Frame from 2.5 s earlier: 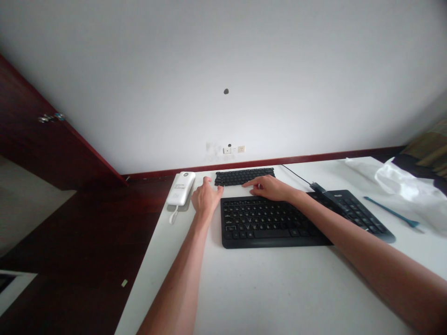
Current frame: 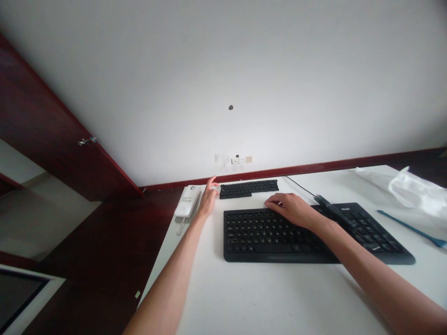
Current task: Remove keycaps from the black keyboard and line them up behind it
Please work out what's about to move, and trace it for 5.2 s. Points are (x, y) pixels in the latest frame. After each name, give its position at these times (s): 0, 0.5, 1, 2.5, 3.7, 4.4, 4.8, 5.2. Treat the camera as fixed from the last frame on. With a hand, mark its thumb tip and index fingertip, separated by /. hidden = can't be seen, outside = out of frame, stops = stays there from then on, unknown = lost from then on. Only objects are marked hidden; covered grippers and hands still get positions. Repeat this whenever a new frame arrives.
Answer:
left hand: (215, 191)/(215, 177) (216, 190)/(216, 176) (216, 188)/(215, 175) (219, 181)/(218, 168) (220, 177)/(218, 170) (236, 198)/(228, 172) (219, 176)/(217, 169) (215, 177)/(215, 173)
right hand: (267, 203)/(266, 207) (268, 203)/(267, 206) (269, 203)/(267, 206) (269, 203)/(267, 206) (287, 248)/(283, 240) (278, 200)/(276, 202) (279, 201)/(280, 201) (277, 204)/(279, 205)

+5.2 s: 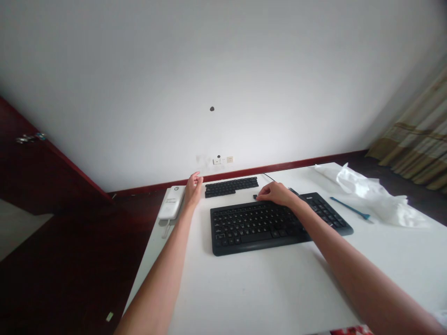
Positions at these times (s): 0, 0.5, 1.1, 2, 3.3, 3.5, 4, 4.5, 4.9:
black keycap: (255, 196) (253, 195) (239, 192) stops
black keycap: hidden hidden hidden hidden hidden (256, 193) (253, 194) (245, 193) (241, 191)
left hand: (201, 176)/(199, 173) (204, 193)/(201, 205) stops
right hand: (258, 198)/(259, 199) (257, 198)/(257, 198) (244, 194)/(244, 196) (241, 193)/(241, 194) (265, 203)/(263, 204) (258, 192)/(256, 193) (260, 196)/(258, 194) (249, 194)/(249, 195) (245, 192)/(245, 194)

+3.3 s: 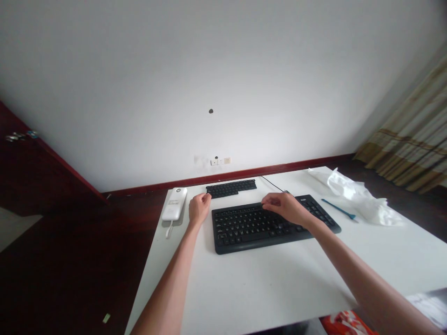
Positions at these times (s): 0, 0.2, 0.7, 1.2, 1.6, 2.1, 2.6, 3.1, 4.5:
black keycap: hidden (255, 195) (252, 196) (245, 195) (240, 193) stops
right hand: (264, 205)/(262, 206) (257, 194)/(255, 195) (258, 198)/(256, 196) (248, 196)/(248, 196) (245, 194)/(244, 196) (244, 194)/(243, 195) (243, 194)/(243, 195) (262, 204)/(262, 207) (261, 198)/(261, 198)

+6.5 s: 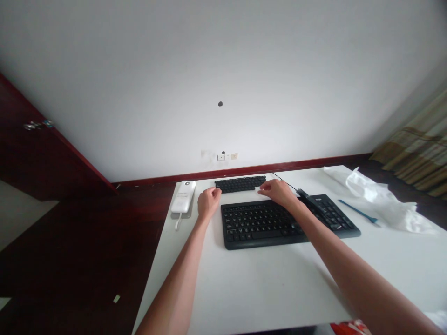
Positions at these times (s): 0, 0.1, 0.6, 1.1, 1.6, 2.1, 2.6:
black keycap: hidden hidden hidden (270, 194) (266, 193) (261, 190) (257, 188)
right hand: (261, 191)/(261, 190) (268, 193)/(268, 193) (293, 224)/(292, 224) (271, 192)/(269, 194) (272, 195)/(272, 196) (265, 192)/(265, 193) (261, 190)/(260, 190)

